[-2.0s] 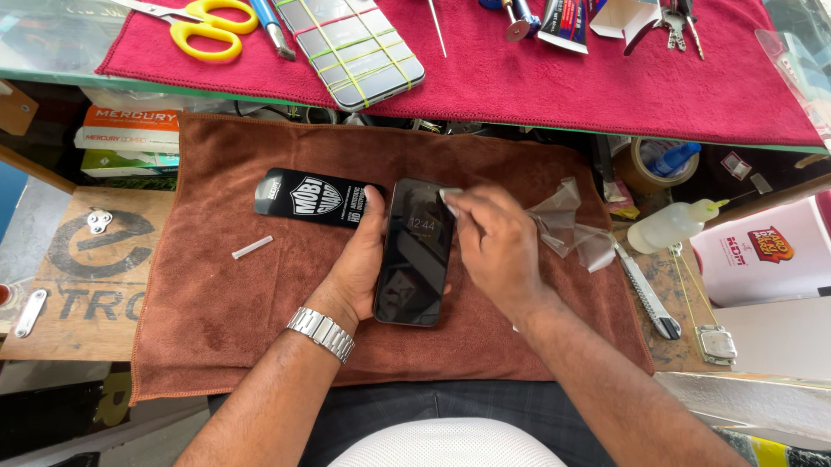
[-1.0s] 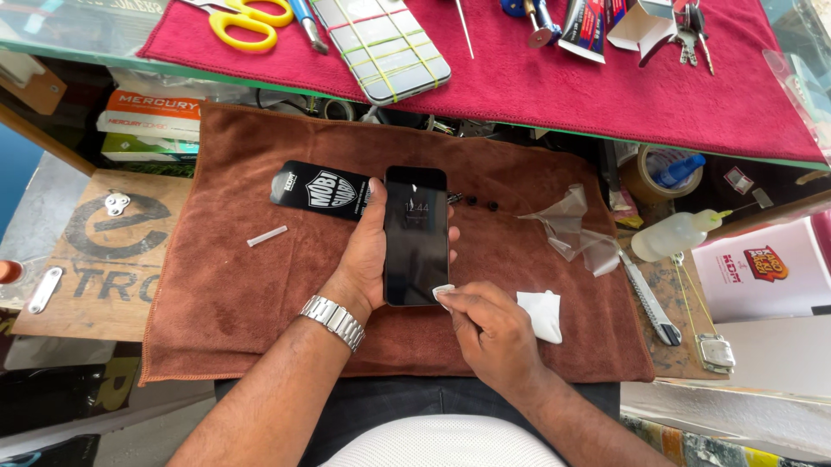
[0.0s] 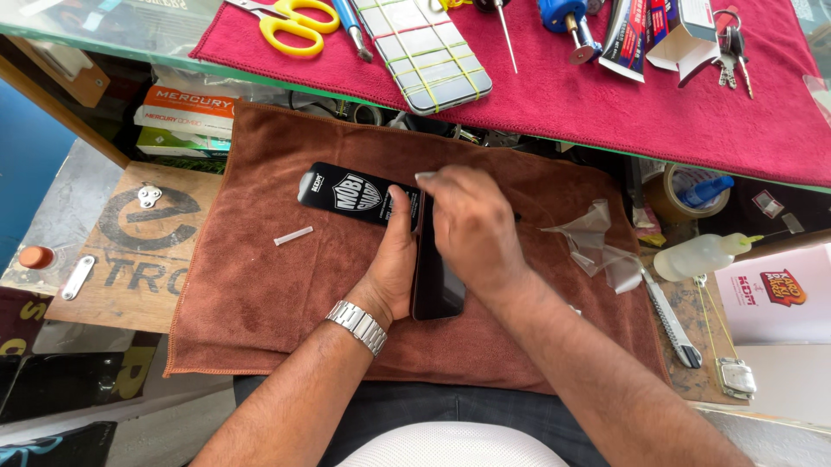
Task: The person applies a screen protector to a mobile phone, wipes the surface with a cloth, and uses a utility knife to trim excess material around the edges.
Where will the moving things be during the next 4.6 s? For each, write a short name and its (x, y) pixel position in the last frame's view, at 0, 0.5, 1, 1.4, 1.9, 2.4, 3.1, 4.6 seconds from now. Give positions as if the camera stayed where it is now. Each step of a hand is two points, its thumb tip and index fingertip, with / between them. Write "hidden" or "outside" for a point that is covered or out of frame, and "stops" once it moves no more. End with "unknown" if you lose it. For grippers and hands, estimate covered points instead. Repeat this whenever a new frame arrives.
black smartphone: (438, 266) (439, 245) (431, 240) (444, 245) (447, 258) (451, 254) (438, 239) (451, 252)
crumpled off-white wipe: (425, 178) (460, 232) (442, 302) (414, 239) (466, 238) (531, 318) (500, 324) (500, 296)
silver utility knife: (671, 320) (671, 320) (671, 320) (671, 320) (671, 320) (671, 320) (671, 320) (668, 302)
left hand: (390, 190)/(468, 211) (385, 185)/(459, 204) (367, 185)/(445, 197) (376, 187)/(470, 222) (392, 195)/(471, 222) (374, 186)/(479, 207) (363, 191)/(455, 196) (394, 187)/(470, 223)
right hand: (443, 197)/(425, 177) (468, 240)/(460, 228) (459, 320)/(444, 305) (428, 255)/(414, 243) (482, 260)/(466, 242) (542, 301)/(533, 296) (483, 291)/(472, 279) (657, 314)/(678, 293)

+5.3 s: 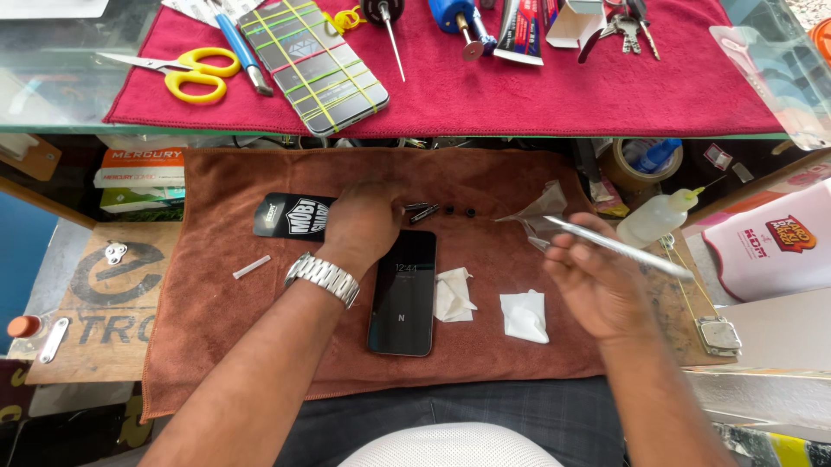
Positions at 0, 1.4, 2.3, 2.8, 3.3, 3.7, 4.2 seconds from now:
silver utility knife: (618, 248) (521, 245) (525, 244) (524, 244) (524, 243) (534, 244) (536, 242)
small black tube: (415, 206) (425, 212) (441, 221) (439, 227) (402, 186) (424, 206) (429, 208)
left hand: (401, 204)/(402, 191) (432, 211)/(417, 203) (441, 211)/(429, 210) (443, 217)/(432, 216) (390, 184)/(392, 191) (424, 211)/(425, 198) (410, 216)/(422, 198)
right hand: (580, 254)/(578, 222) (483, 241)/(475, 230) (491, 240)/(480, 228) (490, 238)/(479, 229) (495, 239)/(484, 228) (512, 238)/(502, 226) (513, 235)/(507, 223)

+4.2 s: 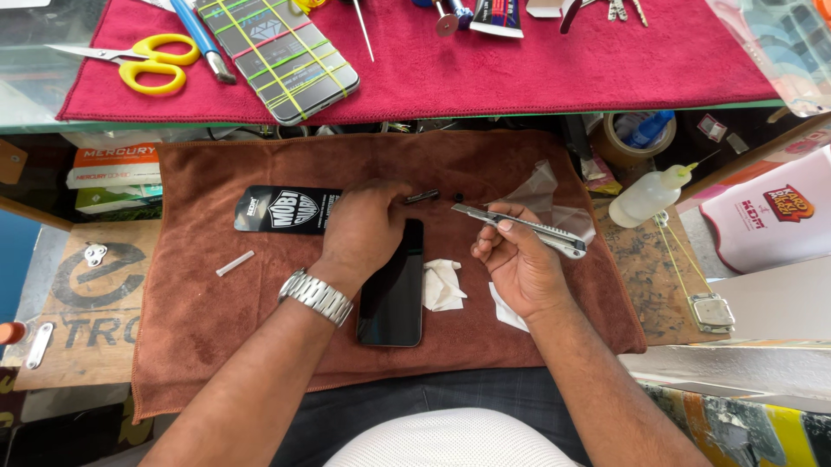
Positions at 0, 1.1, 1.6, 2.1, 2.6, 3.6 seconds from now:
black smartphone: (392, 288) (384, 287) (375, 303) stops
silver utility knife: (525, 230) (537, 265) (500, 272) (496, 272) (496, 273) (509, 285)
small black tube: (418, 197) (391, 201) stops
left hand: (398, 207)/(409, 188) (364, 327)/(392, 256) (371, 340)/(397, 267) stops
right hand: (503, 223)/(497, 210) (504, 263)/(505, 245) (464, 277)/(457, 263) (460, 279)/(453, 263) (459, 279)/(452, 265) (467, 289)/(461, 277)

